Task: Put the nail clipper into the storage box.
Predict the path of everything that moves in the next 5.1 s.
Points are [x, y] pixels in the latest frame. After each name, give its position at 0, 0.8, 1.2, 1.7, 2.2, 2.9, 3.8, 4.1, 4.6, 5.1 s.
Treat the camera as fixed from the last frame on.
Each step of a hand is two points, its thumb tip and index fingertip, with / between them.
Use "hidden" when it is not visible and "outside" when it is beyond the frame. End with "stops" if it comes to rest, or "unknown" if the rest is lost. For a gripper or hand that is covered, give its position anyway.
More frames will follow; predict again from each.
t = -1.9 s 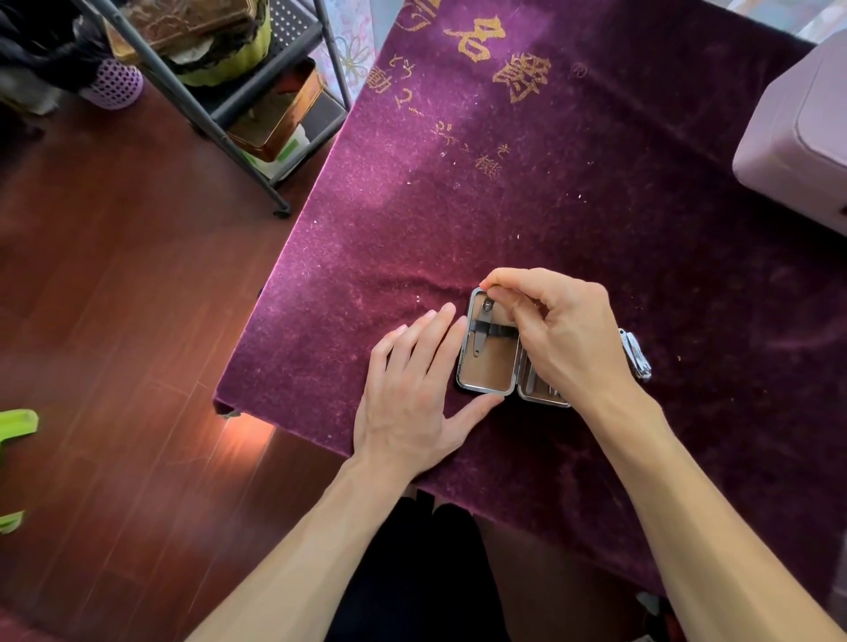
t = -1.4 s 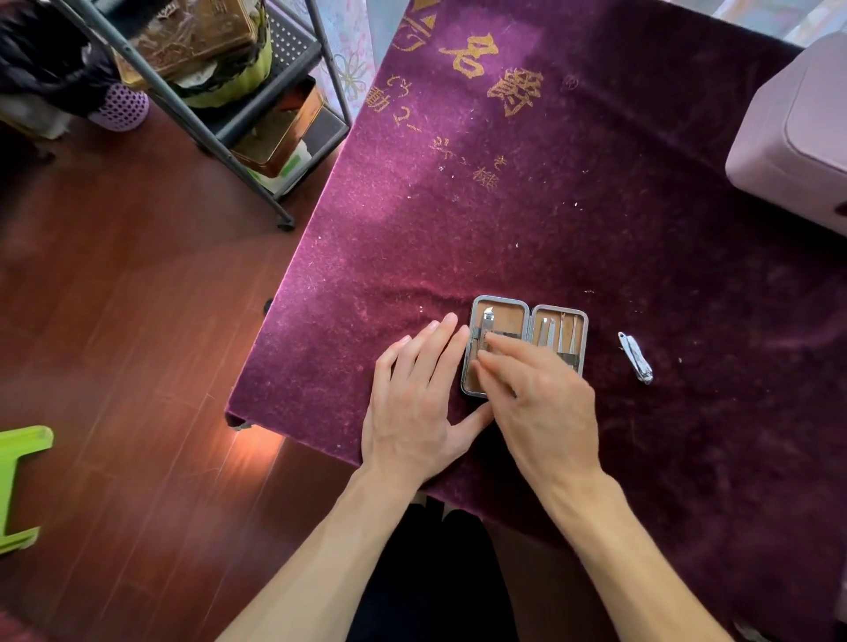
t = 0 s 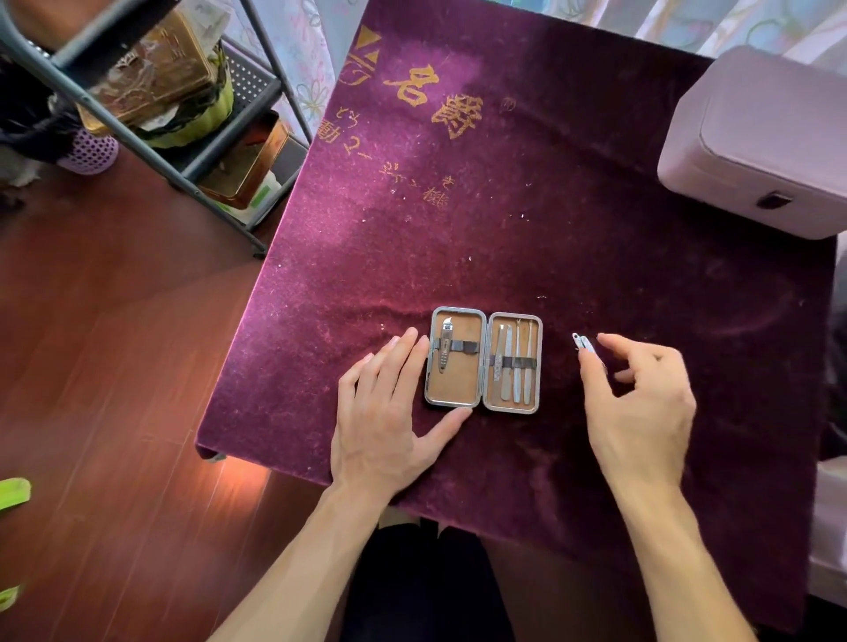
silver nail clipper: [585, 348] [519, 412] [504, 400] [502, 400] [492, 391] [493, 392] [484, 332] [471, 305] [472, 318] [470, 340]
left hand: [462, 404]/[419, 342] [482, 402]/[507, 407] [489, 424]/[504, 404] [497, 431]/[502, 408] [480, 407]/[488, 391] [482, 408]/[498, 400] [454, 366]/[448, 336] [476, 407]/[453, 340] [475, 400]/[458, 345] [473, 400]/[463, 345]
right hand: [590, 355]/[602, 338] [498, 414]/[493, 405] [499, 405]/[504, 398] [497, 411]/[493, 409] [511, 399]/[502, 393] [511, 388]/[505, 366] [504, 296]/[499, 280] [478, 270]/[469, 261] [479, 285]/[470, 280] [478, 307]/[471, 303]

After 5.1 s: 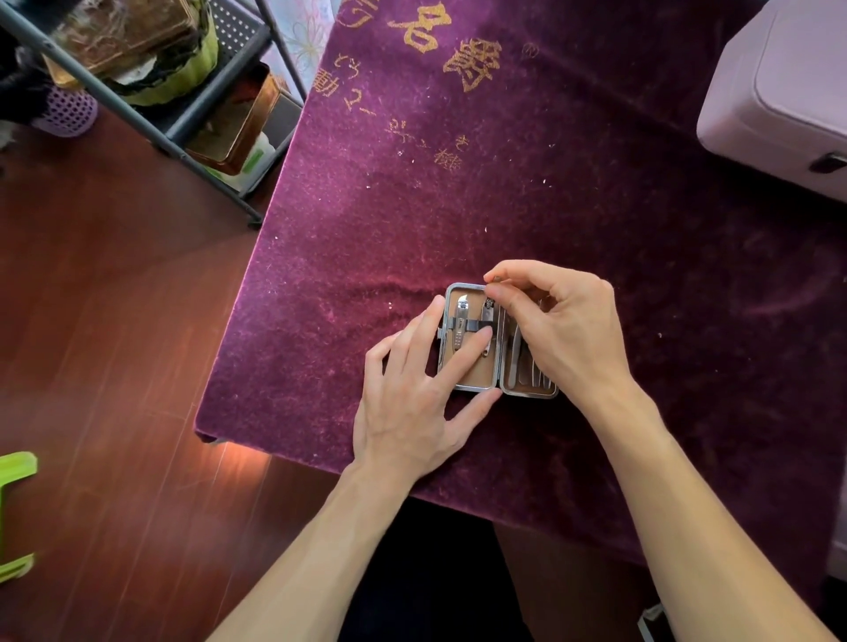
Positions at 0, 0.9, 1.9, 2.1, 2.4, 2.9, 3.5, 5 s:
left hand: [488, 385]/[477, 326] [488, 387]/[473, 334] [481, 384]/[461, 332] [477, 385]/[463, 337] [475, 384]/[465, 338] [472, 385]/[466, 342] [454, 383]/[464, 344] [487, 390]/[466, 347]
right hand: [496, 285]/[488, 281] [490, 333]/[493, 319] [496, 359]/[493, 344] [487, 362]/[488, 339] [484, 368]/[486, 337] [471, 369]/[451, 364] [466, 376]/[488, 327] [554, 389]/[588, 348]

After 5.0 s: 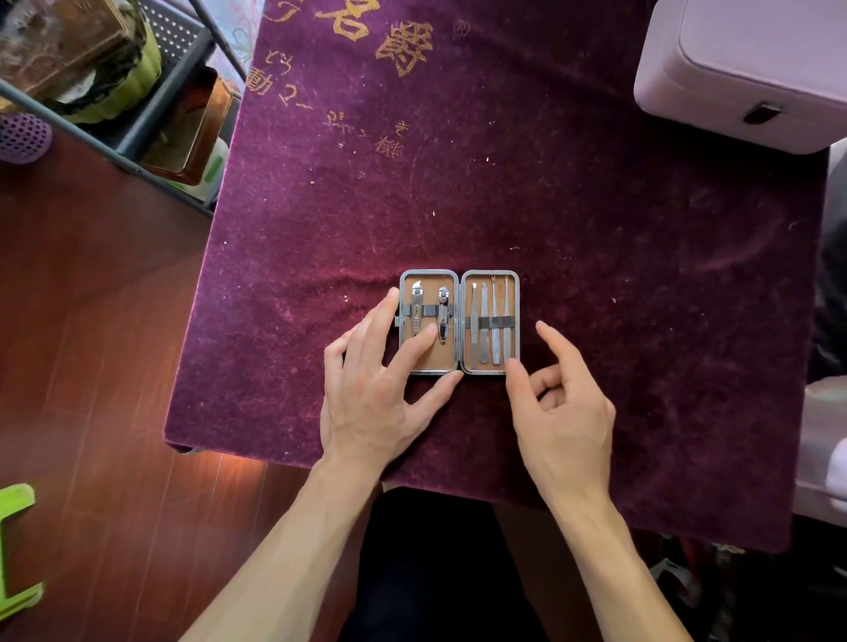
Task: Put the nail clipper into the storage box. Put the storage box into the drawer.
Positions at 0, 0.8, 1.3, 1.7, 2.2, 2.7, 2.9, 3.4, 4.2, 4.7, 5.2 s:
brown manicure storage case: [459, 322] [459, 322] [460, 322] [461, 323] [469, 314] [478, 312] [470, 319] [477, 320] [475, 322] [551, 484] hidden
silver slanted-tip nail clipper: [417, 307] [417, 307] [417, 307] [417, 307] [434, 300] hidden hidden hidden hidden hidden hidden
left hand: [449, 371]/[426, 331] [451, 371]/[427, 330] [452, 372]/[429, 329] [406, 338]/[400, 314] [411, 307]/[427, 307] [448, 326]/[470, 315] [452, 338]/[443, 287] [462, 336]/[462, 296] [459, 337]/[459, 300] [370, 492]/[374, 466] outside
right hand: [512, 363]/[542, 319] [500, 354]/[529, 316] [507, 350]/[528, 319] [527, 348]/[533, 321] [510, 334]/[513, 306] [454, 360]/[486, 293] [489, 355]/[486, 310] [498, 338]/[489, 301] [493, 332]/[483, 305] [548, 525]/[554, 491] unknown

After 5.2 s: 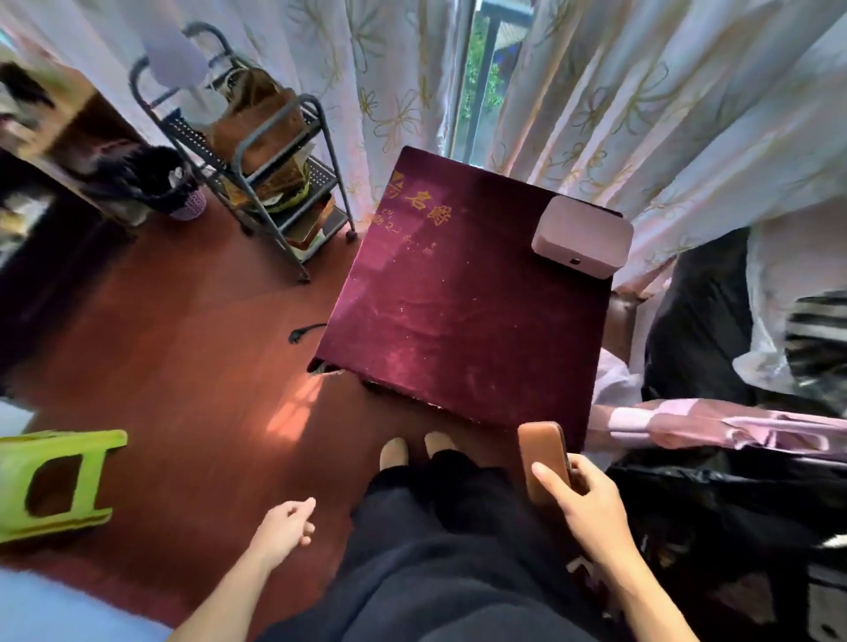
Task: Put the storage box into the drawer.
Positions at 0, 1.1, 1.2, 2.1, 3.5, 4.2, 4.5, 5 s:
brown manicure storage case: [544, 461] [285, 405] [262, 394] [59, 258] outside outside outside [54, 244]
left hand: [309, 509]/[311, 525] outside [197, 611]/[211, 604] [37, 495]/[54, 496] outside outside outside [41, 278]/[47, 276]
right hand: [536, 475]/[539, 473] [280, 427]/[277, 418] [252, 414]/[249, 404] [29, 260]/[37, 256] outside outside outside [34, 234]/[53, 247]

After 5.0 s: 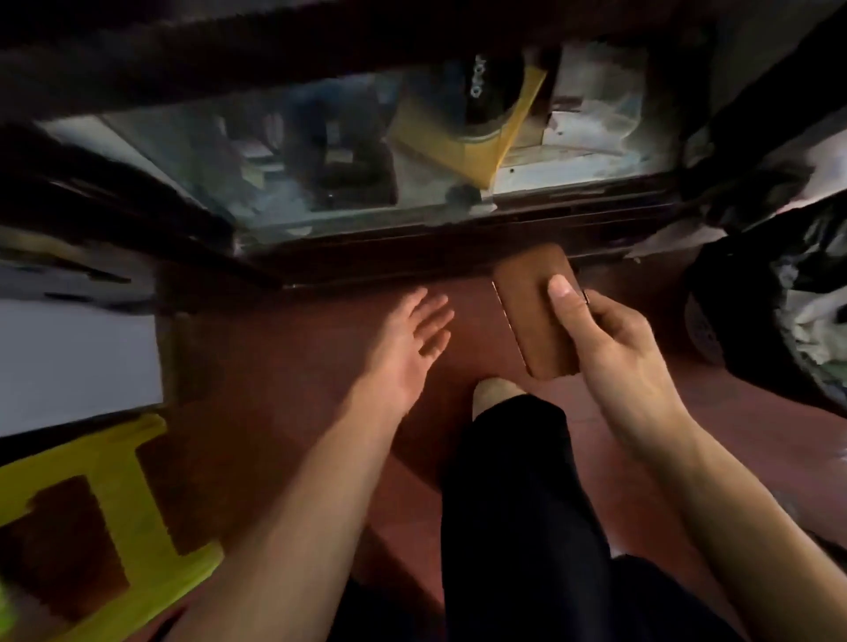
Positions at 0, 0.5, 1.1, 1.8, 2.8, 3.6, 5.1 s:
brown manicure storage case: [541, 311] [538, 323] [555, 325] [549, 298] [453, 319] [453, 322] hidden
dark wooden drawer: [457, 248] [457, 248] [448, 262] [457, 305] [457, 331] stops
left hand: [417, 299]/[429, 293] [420, 269]/[426, 268] [402, 261]/[432, 264] [394, 362]/[440, 345] [405, 393]/[444, 359] [327, 382]/[409, 376] [317, 264]/[386, 271]
right hand: [556, 280]/[536, 333] [550, 306]/[545, 353] [574, 306]/[554, 350] [545, 309]/[542, 297] [437, 310]/[449, 307] [550, 381]/[565, 376] [543, 236]/[568, 253]

